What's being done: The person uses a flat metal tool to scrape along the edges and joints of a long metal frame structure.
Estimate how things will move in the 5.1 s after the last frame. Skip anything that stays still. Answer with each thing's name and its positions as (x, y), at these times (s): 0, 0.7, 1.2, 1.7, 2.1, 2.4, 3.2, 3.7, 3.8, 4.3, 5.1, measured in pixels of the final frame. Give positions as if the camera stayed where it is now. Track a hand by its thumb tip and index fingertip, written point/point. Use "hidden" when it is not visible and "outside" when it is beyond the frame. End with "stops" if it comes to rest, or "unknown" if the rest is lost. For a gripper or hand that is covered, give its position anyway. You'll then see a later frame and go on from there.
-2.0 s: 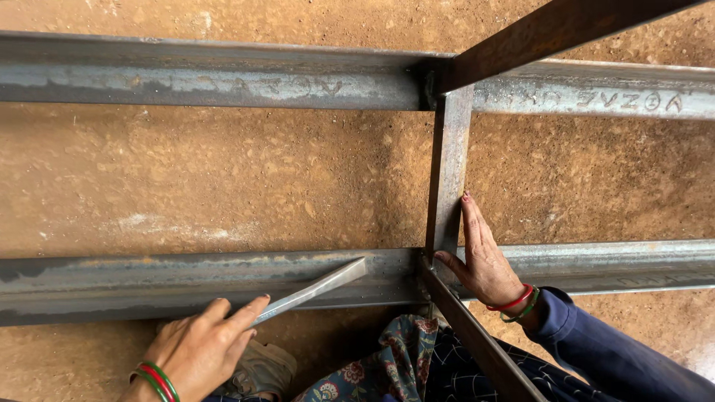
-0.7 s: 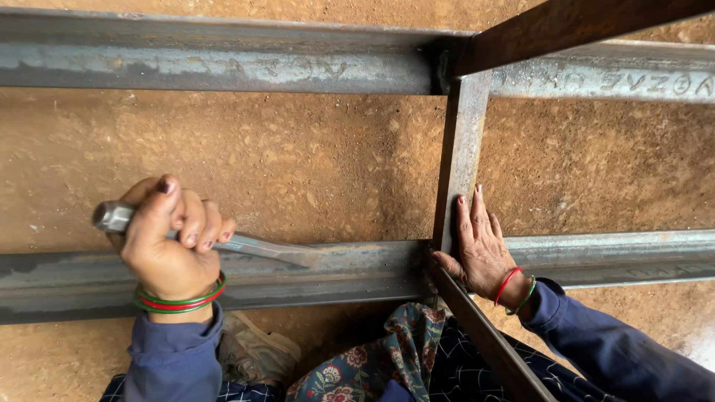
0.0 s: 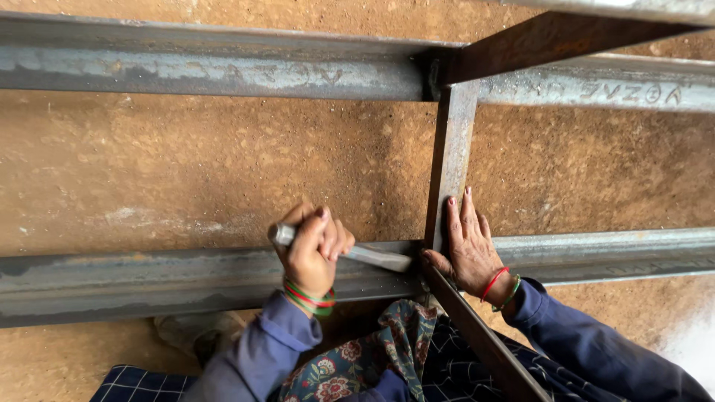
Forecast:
steel flat chisel: (341, 249) (269, 246) (322, 250) (366, 238) (377, 242) (373, 248) (216, 216) (263, 232) (257, 240) (315, 245) (348, 223)
left hand: (316, 211)/(310, 240) (243, 222)/(244, 237) (313, 230)/(307, 238) (379, 220)/(361, 235) (400, 235)/(376, 246) (399, 234)/(374, 246) (223, 158)/(211, 189) (301, 197)/(280, 232) (281, 198)/(273, 225) (364, 223)/(336, 253) (384, 202)/(349, 225)

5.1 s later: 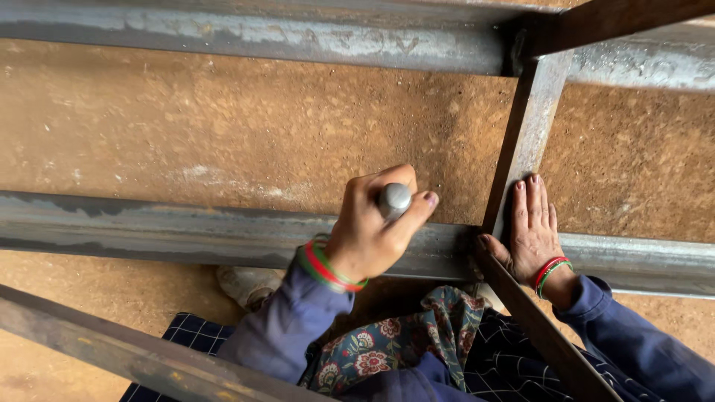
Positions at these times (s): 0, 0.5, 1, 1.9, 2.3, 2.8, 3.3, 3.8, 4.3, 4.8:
steel flat chisel: (393, 214) (346, 210) (317, 203) (277, 214) (286, 186) (195, 199) (342, 202) (377, 204) (371, 220) (394, 231)
left hand: (433, 196)/(394, 216) (388, 186)/(347, 207) (364, 178)/(334, 198) (305, 180)/(285, 201) (305, 151)/(294, 169) (115, 142)/(178, 156) (305, 149)/(320, 174) (342, 154)/(349, 176) (334, 171)/(341, 196) (343, 192)/(355, 216)

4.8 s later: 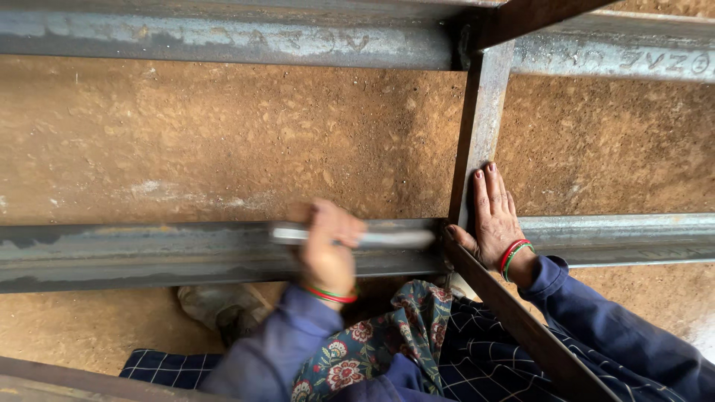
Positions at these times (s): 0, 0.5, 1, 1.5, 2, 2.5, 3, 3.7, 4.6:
steel flat chisel: (353, 238) (366, 250) (361, 246) (330, 245) (353, 239) (365, 231) (381, 231) (308, 216) (282, 223)
left hand: (296, 201)/(311, 224) (334, 217)/(336, 236) (348, 233)/(342, 249) (323, 232)/(325, 245) (333, 217)/(333, 231) (341, 200)/(341, 218) (372, 199)/(366, 217) (320, 193)/(311, 217) (298, 198)/(291, 218)
right hand: (451, 228)/(482, 172) (451, 229)/(482, 173) (451, 229)/(483, 172) (451, 228)/(484, 173) (452, 226)/(484, 171) (452, 223)/(483, 170) (464, 216)/(484, 170) stops

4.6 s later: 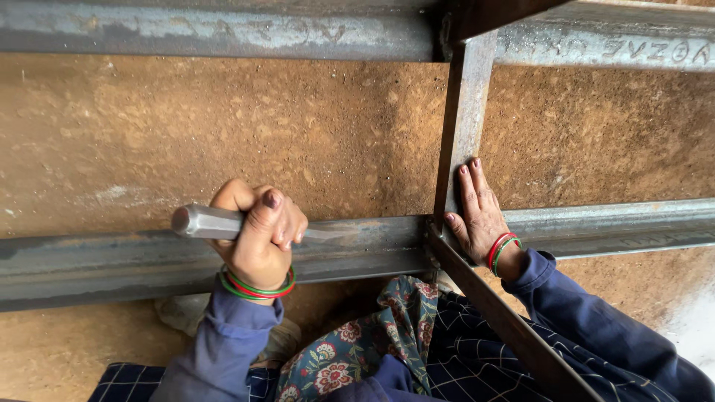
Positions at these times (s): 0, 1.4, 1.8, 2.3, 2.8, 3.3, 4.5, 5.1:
steel flat chisel: (263, 228) (337, 245) (348, 252) (430, 295) (410, 319) (421, 301) (239, 210) (337, 226)
left hand: (278, 202)/(271, 222) (340, 221)/(332, 242) (357, 248)/(343, 260) (480, 329)/(435, 310) (453, 344)/(415, 330) (458, 328)/(421, 315) (217, 168)/(229, 193) (319, 191)/(319, 212)

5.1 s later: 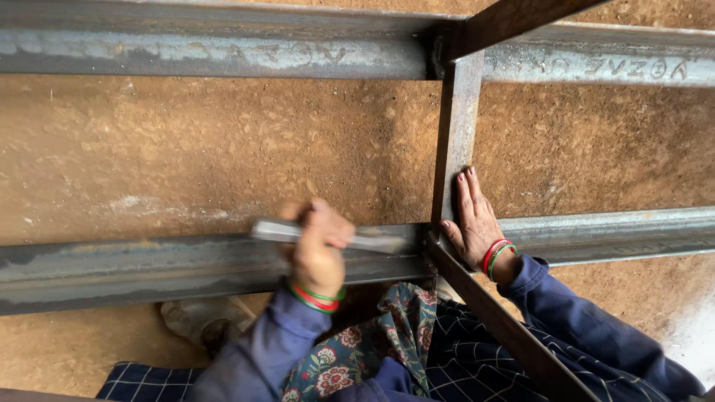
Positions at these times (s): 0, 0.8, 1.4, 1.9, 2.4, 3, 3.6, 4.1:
steel flat chisel: (330, 237) (334, 267) (354, 273) (390, 223) (380, 293) (418, 251) (404, 288) (422, 225)
left hand: (312, 203)/(312, 223) (326, 265)/(345, 239) (352, 281)/(359, 252) (394, 236)/(389, 207) (370, 339)/(377, 278) (411, 288)/(422, 226) (394, 314)/(414, 254) (420, 265)/(418, 200)
right hand: (443, 222)/(464, 175) (444, 221)/(465, 174) (440, 231)/(470, 174) (435, 243)/(472, 174) (459, 232)/(472, 177) (463, 235)/(460, 190) (481, 226)/(463, 185) (427, 248)/(461, 187)

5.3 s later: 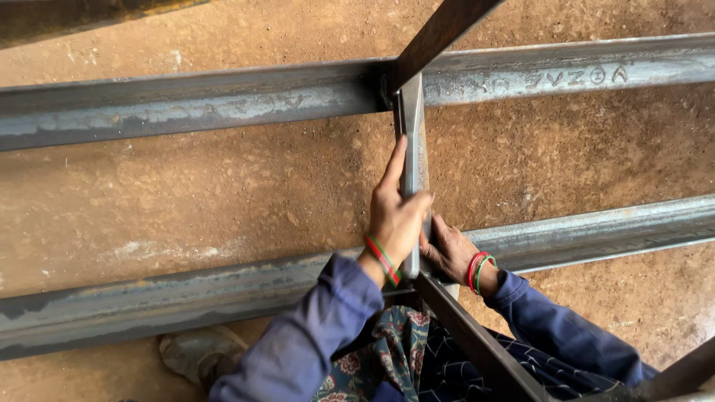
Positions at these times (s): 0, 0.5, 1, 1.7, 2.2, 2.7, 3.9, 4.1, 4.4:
steel flat chisel: (411, 176) (401, 211) (405, 195) (408, 207) (404, 174) (407, 177) (403, 211) (403, 178) (405, 205)
left hand: (422, 210)/(400, 147) (412, 227)/(397, 163) (418, 208)/(397, 148) (416, 212)/(397, 148) (408, 206)/(395, 142) (416, 211)/(396, 145) (417, 218)/(395, 151) (418, 193)/(395, 127) (419, 210)/(399, 142)
right hand: (415, 250)/(426, 225) (417, 246)/(422, 236) (415, 249)/(421, 239) (415, 250)/(421, 239) (413, 252)/(423, 245) (413, 252)/(420, 244) stops

